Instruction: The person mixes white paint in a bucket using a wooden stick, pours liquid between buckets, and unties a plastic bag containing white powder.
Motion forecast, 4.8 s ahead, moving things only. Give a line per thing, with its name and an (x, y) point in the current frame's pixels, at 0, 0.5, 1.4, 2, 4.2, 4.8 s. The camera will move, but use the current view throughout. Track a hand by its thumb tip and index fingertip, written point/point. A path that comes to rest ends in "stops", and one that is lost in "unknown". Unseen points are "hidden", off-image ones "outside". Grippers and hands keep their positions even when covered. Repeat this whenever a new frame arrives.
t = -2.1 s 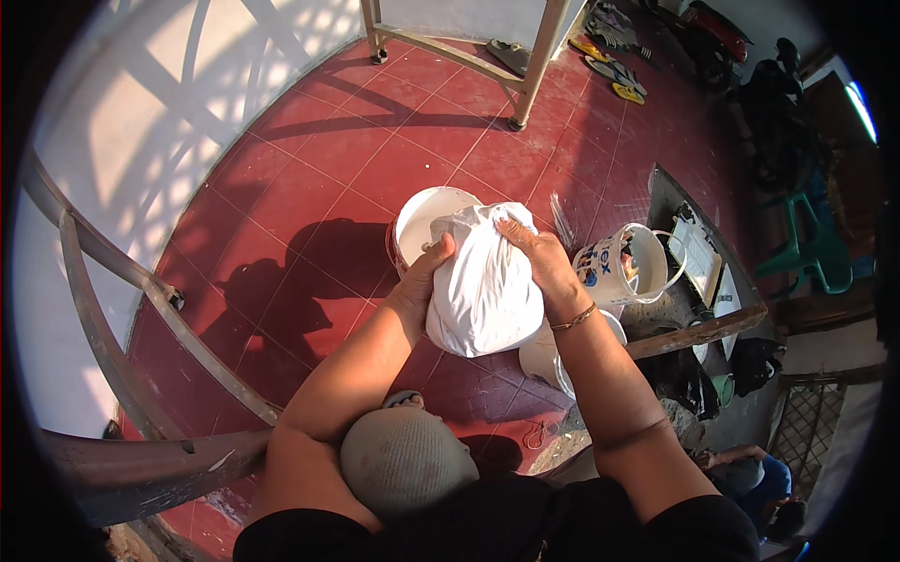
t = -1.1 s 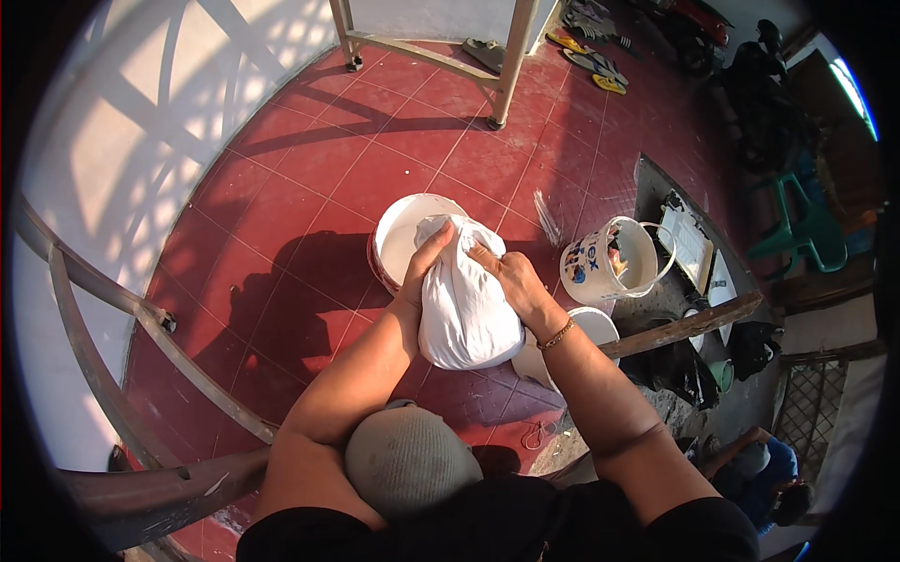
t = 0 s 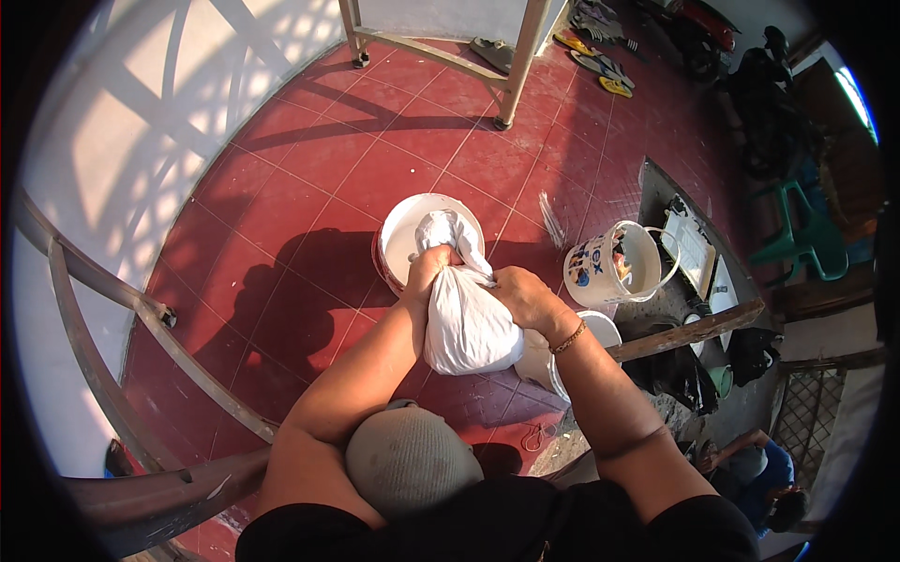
white plastic bag of powder: (468, 309) (468, 308) (471, 318) (472, 322) (460, 328) (460, 327)
left hand: (453, 252)/(468, 257) (474, 233)/(475, 240) (458, 219)/(471, 232) (470, 258)/(479, 261) (479, 266)/(477, 271) (473, 274)/(477, 277)
right hand: (469, 293)/(486, 299) (486, 267)/(484, 291) (486, 269)/(487, 300) (492, 240)/(510, 274) (445, 245)/(456, 240) (465, 236)/(458, 244)

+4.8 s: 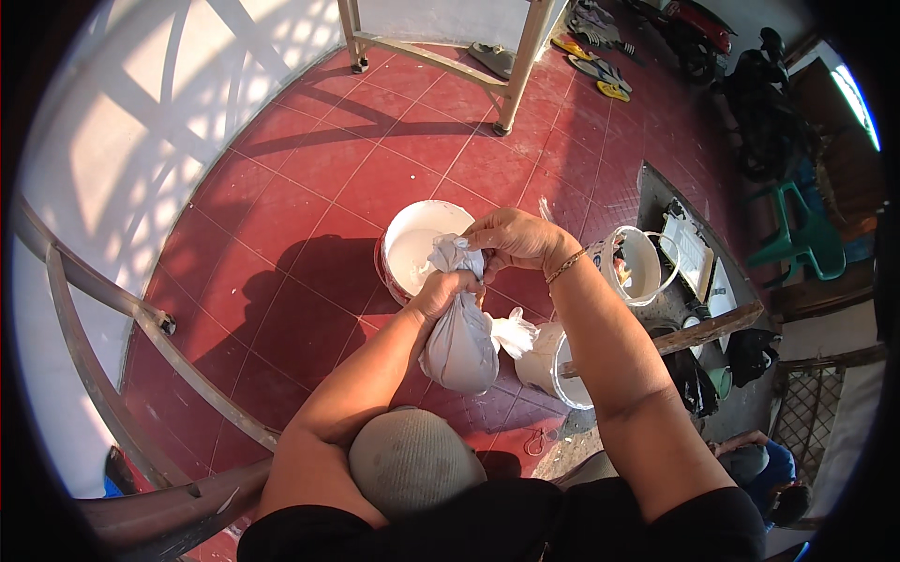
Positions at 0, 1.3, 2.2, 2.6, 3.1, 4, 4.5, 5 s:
left hand: (473, 281)/(477, 284) (462, 261)/(468, 269) (477, 299)/(493, 281) (470, 297)/(483, 281) (479, 299)/(479, 294) (473, 273)/(471, 275) (455, 278)/(451, 285) (457, 275)/(448, 286)
right hand: (465, 243)/(458, 251) (496, 264)/(472, 275) (484, 272)/(463, 277) (459, 262)/(448, 261) (469, 264)/(463, 266) (462, 256)/(465, 258) (439, 255)/(446, 265) (442, 252)/(445, 254)

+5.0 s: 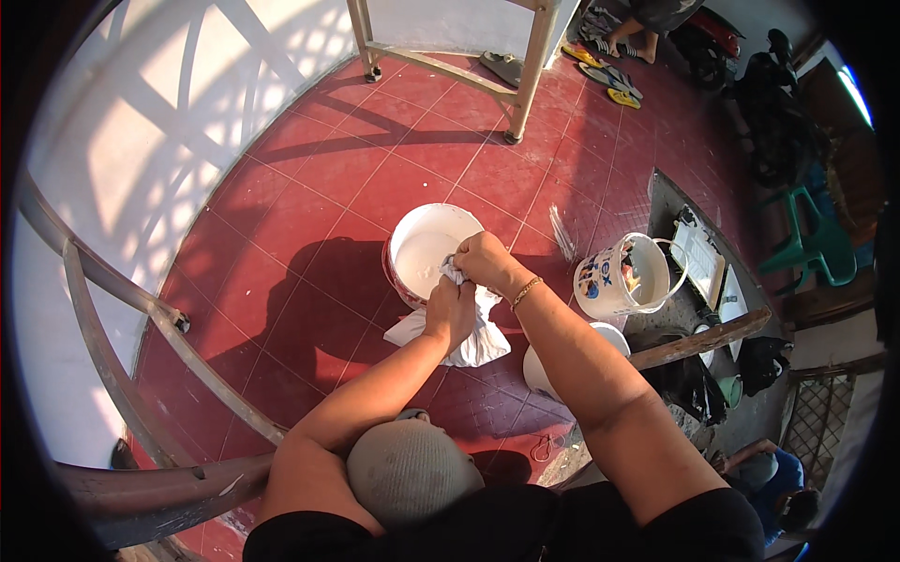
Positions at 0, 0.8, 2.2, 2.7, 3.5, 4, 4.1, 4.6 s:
left hand: (468, 280)/(459, 291) (468, 284)/(458, 293) (467, 283)/(460, 297) (464, 281)/(459, 295) (464, 281)/(460, 295) (449, 283)/(454, 293) (455, 284)/(461, 296) (456, 290)/(457, 300)
right hand: (453, 258)/(457, 260) (456, 261)/(459, 259) (451, 261)/(454, 261) (452, 264)/(452, 266) (452, 265)/(452, 263) (445, 239)/(449, 254) (451, 238)/(450, 254) (443, 272)/(439, 274)

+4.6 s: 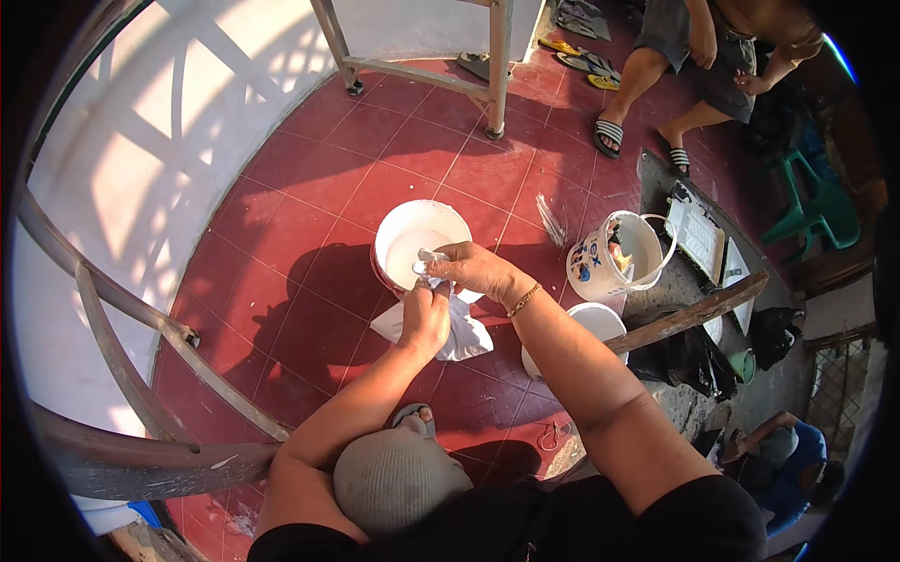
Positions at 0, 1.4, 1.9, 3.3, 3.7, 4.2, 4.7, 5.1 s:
white plastic bag of powder: (450, 323) (407, 350) (439, 354) (583, 376) (596, 390) (635, 390) (615, 396) (608, 391)
left hand: (441, 282)/(444, 293) (385, 324)/(391, 326) (413, 331)/(422, 323) (639, 327)/(643, 314) (656, 339)/(659, 318) (633, 347)/(633, 326) (606, 364)/(610, 345) (598, 370)/(601, 346)
right hand: (422, 263)/(423, 268) (415, 236)/(426, 253) (473, 252)/(442, 271) (627, 345)/(581, 343) (637, 352)/(615, 353) (658, 376)/(656, 369) (621, 373)/(633, 367) (625, 367)/(636, 351)

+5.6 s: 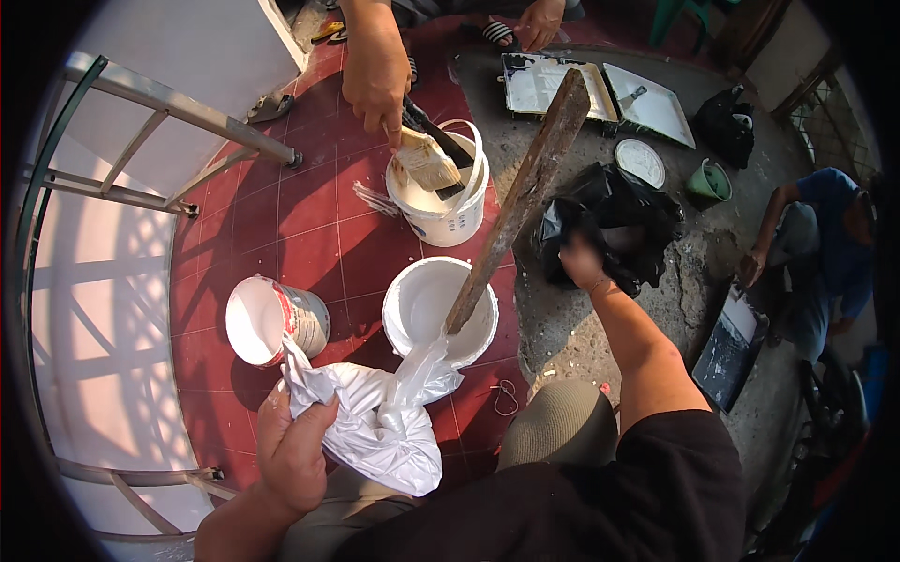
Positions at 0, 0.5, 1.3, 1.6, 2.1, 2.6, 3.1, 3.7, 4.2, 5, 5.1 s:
white plastic bag of powder: (377, 417) (376, 424) (568, 326) (550, 334) (601, 316) (553, 306) (571, 297) stops
left hand: (324, 417)/(328, 399) (344, 425)/(350, 407) (594, 338)/(589, 326) (611, 334)/(606, 326) (638, 294)/(635, 288) (578, 300)/(570, 293) (588, 282)/(577, 273) (590, 310)/(581, 300) (582, 291)/(572, 303) (587, 305)/(571, 305) (588, 305)/(571, 302)
right hand: (563, 252)/(572, 239) (579, 261)/(588, 248) (618, 301)/(619, 284) (694, 237)/(696, 227) (731, 259)/(726, 252) (677, 266)/(674, 258) (683, 264)/(680, 249) (655, 274)/(648, 267) (617, 313)/(613, 301) (602, 308)/(603, 288) (603, 307)/(604, 287)

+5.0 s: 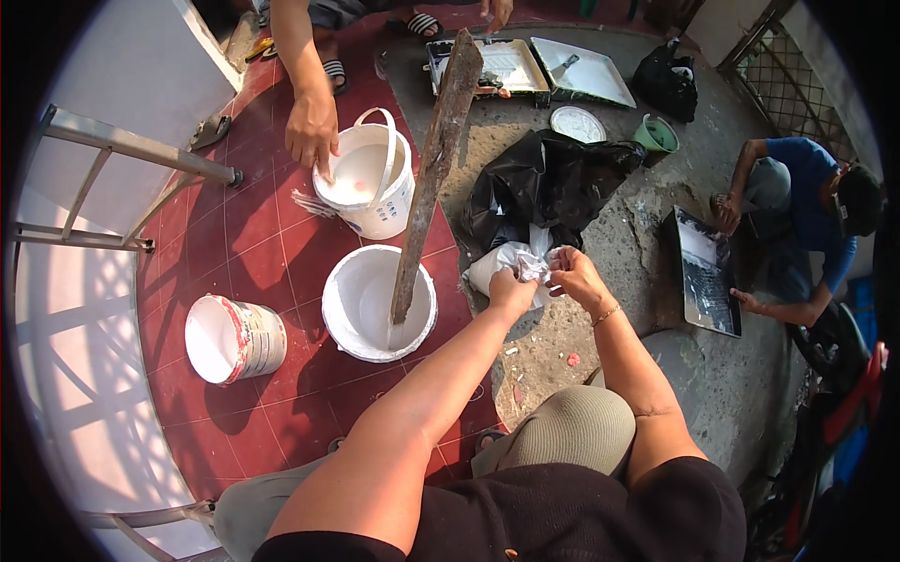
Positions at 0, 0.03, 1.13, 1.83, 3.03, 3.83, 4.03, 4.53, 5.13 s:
white plastic bag of powder: (510, 273) (510, 273) (502, 273) (501, 283) (500, 282) (442, 179) (448, 189) (432, 197) (432, 197)
left hand: (536, 276)/(520, 279) (537, 277)/(519, 276) (540, 293)/(536, 292) (458, 387)/(453, 361) (282, 318)/(285, 303) (274, 334)/(277, 317) (272, 342)/(275, 327) (262, 320)/(262, 305) (170, 313)/(164, 325)
right hand: (551, 276)/(550, 256) (551, 276)/(550, 256) (542, 284)/(547, 248) (528, 297)/(544, 246) (539, 266)/(553, 239) (490, 137)/(505, 135) (486, 174)/(515, 174) (503, 184)/(536, 165) (439, 274)/(428, 253)

